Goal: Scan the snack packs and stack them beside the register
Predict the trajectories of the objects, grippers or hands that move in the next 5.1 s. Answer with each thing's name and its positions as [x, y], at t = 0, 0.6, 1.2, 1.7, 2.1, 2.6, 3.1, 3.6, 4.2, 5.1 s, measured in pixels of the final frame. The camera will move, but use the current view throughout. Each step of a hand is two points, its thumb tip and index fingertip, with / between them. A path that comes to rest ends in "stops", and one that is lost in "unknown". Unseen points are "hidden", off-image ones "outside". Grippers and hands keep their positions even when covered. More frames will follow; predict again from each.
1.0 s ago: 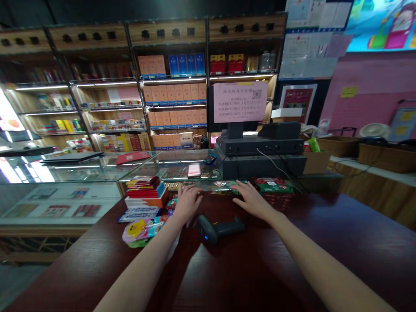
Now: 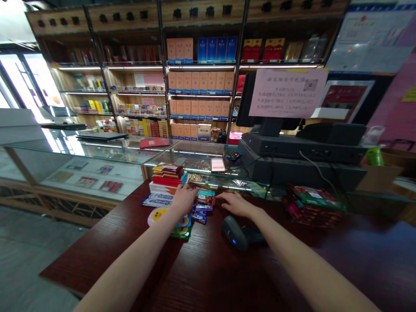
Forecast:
teal and red snack pack: [205, 198] [205, 197] [225, 198] [236, 200] [238, 201] [243, 192] [249, 189] [253, 196] [252, 199] [250, 199]
left hand: [194, 195]/[198, 196] [194, 197]/[196, 200] [205, 199]/[208, 199] [215, 200]/[222, 200] [220, 201]/[227, 203] [224, 202]/[230, 192] [228, 202]/[234, 189] [235, 204]/[237, 194] [232, 198]/[231, 187] [231, 207]/[238, 186]
right hand: [223, 206]/[214, 199] [220, 206]/[212, 206] [242, 207]/[230, 201] [253, 212]/[241, 204] [258, 214]/[244, 205] [263, 209]/[252, 194] [268, 206]/[261, 192] [270, 207]/[264, 200] [264, 202]/[263, 206] [264, 198]/[263, 200]

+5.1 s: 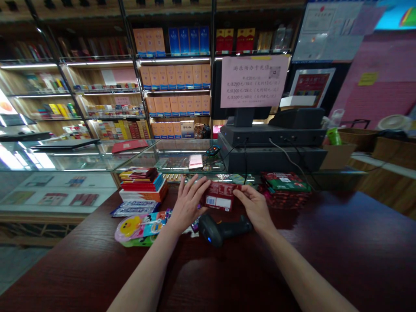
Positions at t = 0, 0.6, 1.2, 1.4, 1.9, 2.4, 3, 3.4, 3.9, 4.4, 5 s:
teal and red snack pack: [219, 195] [209, 191] [190, 183] [187, 183] [183, 183] [188, 183] [189, 184] [189, 184] [189, 183] [194, 183] [217, 192]
black barcode scanner: [220, 230] [220, 230] [220, 230] [220, 230] [220, 227] [219, 219] [218, 222] [219, 221] [220, 228] stops
left hand: [206, 205]/[209, 182] [198, 202]/[199, 180] [183, 195]/[179, 175] [180, 195]/[177, 175] [178, 195]/[174, 175] [181, 196]/[179, 176] [182, 195]/[180, 177] [181, 196]/[180, 176] [182, 196]/[180, 176] [187, 196]/[184, 175] [204, 203]/[209, 183]
right hand: [234, 191]/[234, 193] [231, 195]/[227, 185] [231, 224]/[223, 206] [236, 246]/[221, 207] [231, 236]/[221, 221] [226, 229]/[218, 212] [224, 236]/[217, 218] [225, 235]/[217, 217] [231, 240]/[218, 217] [229, 214]/[224, 204] [239, 197]/[243, 176]

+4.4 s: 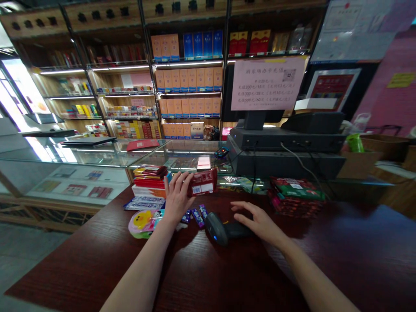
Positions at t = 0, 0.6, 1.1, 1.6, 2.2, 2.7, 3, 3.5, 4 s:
teal and red snack pack: [202, 183] [224, 194] [228, 197] [226, 196] [228, 194] [226, 197] [231, 197] [272, 188] [302, 182]
left hand: [194, 195]/[192, 175] [211, 203]/[217, 184] [212, 203]/[220, 187] [211, 201]/[218, 183] [209, 196]/[211, 182] [207, 195]/[208, 199] [212, 196]/[213, 201] [250, 188]/[250, 192] [276, 178]/[278, 181]
right hand: [235, 216]/[230, 205] [246, 200]/[251, 179] [245, 199]/[243, 191] [245, 198]/[243, 191] [245, 197]/[245, 191] [247, 202]/[244, 206] [254, 201]/[251, 206] [308, 197]/[299, 196] [334, 190]/[325, 190]

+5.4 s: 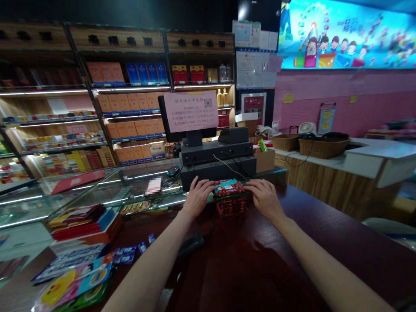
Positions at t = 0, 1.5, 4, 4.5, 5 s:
teal and red snack pack: [229, 187] [228, 187] [267, 179] stops
stack of green and red snack packs: [231, 203] [231, 201] [271, 192] stops

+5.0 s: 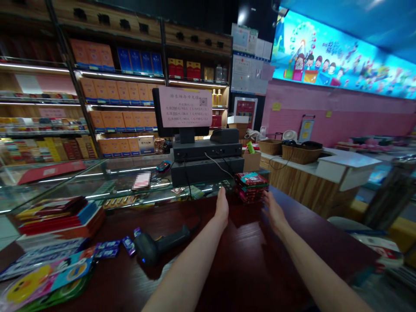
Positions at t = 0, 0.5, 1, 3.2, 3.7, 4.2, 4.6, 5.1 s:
white and orange box of snacks: [60, 223] [60, 223] [60, 223] [57, 228] [62, 226] [79, 223] [103, 218] [111, 217]
left hand: [221, 188]/[222, 187] [192, 191]/[197, 188] [152, 196]/[160, 195] outside/[39, 228] [1, 230]/[47, 231] unknown
right hand: [268, 192]/[261, 189] [230, 193]/[226, 190] [189, 195]/[185, 193] [86, 210]/[82, 219] [90, 208]/[81, 222] [118, 201]/[106, 221] [139, 199]/[130, 213] [148, 200]/[141, 210]

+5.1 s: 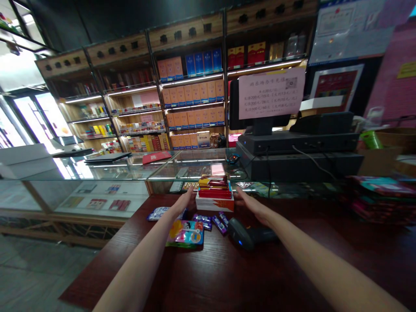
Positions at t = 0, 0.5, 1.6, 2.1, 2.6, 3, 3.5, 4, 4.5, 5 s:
white and orange box of snacks: [214, 196] [217, 198] [224, 193] stops
yellow and brown snack bar: [213, 182] [213, 182] [222, 183] [248, 188] [250, 196] [250, 201] stops
left hand: [193, 185]/[202, 196] [194, 182]/[198, 189] [205, 178]/[210, 181] [230, 195]/[230, 183] [229, 201]/[233, 195] [229, 203]/[232, 197] [230, 203]/[232, 199] [229, 201]/[234, 191] [234, 208]/[235, 188] [234, 208]/[232, 191]
right hand: [236, 188]/[226, 196] [237, 187]/[229, 190] [235, 182]/[230, 179] [261, 194]/[256, 189] [265, 202]/[260, 193] [266, 205]/[259, 195] [266, 203]/[260, 200] [264, 199]/[261, 201] stops

